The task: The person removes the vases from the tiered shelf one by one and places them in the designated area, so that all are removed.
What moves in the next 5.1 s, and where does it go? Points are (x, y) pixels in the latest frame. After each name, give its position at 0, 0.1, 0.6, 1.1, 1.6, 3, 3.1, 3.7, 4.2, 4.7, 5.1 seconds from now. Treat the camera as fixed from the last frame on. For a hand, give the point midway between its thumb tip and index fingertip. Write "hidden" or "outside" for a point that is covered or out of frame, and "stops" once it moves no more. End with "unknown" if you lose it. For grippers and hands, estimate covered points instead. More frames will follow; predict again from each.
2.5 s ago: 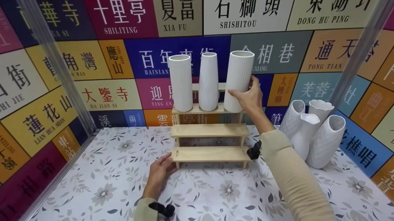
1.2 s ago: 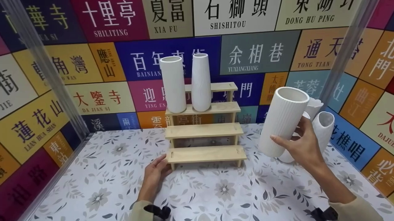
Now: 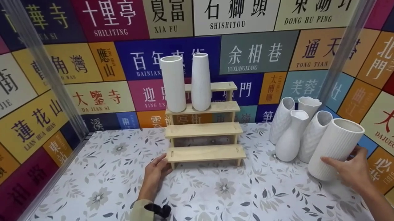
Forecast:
right hand: (340, 147) (342, 148) (344, 150) (343, 150) (369, 125) (224, 88) (221, 87) (210, 85) (208, 82) (206, 85) (208, 88)

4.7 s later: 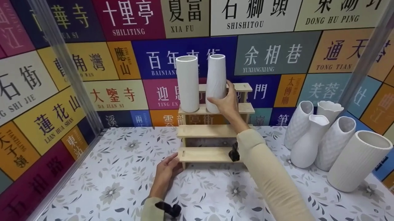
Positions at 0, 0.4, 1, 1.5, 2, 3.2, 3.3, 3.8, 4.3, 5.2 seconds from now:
tapered white vase: (216, 84) (217, 87) (240, 89) (267, 114) (294, 134) (318, 157) (319, 159) (322, 159) stops
right hand: (221, 86) (222, 89) (244, 96) (271, 118) (297, 136) (324, 159) (324, 160) (326, 160) (339, 153) (261, 124)

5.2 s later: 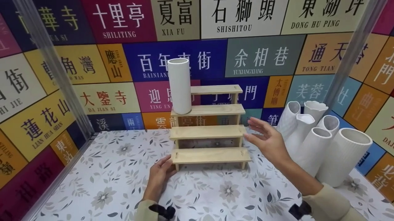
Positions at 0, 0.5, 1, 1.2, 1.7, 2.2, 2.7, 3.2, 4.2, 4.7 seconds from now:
ribbed white cylindrical vase: (180, 86) (180, 86) (180, 86) (180, 86) (180, 86) (179, 87) (186, 88) (213, 100) (271, 130) (302, 144)
right hand: (251, 123) (216, 102) (193, 89) (192, 88) (187, 83) (184, 82) (191, 86) (219, 97) (277, 129) (309, 141)

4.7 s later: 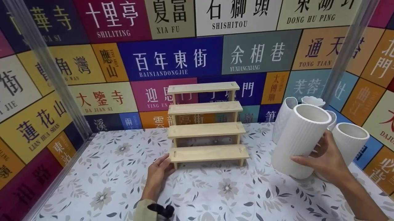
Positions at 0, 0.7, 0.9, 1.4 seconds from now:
ribbed white cylindrical vase: (299, 140) (353, 158) (356, 163) (356, 171)
right hand: (306, 136) (351, 155) (356, 158) (359, 165)

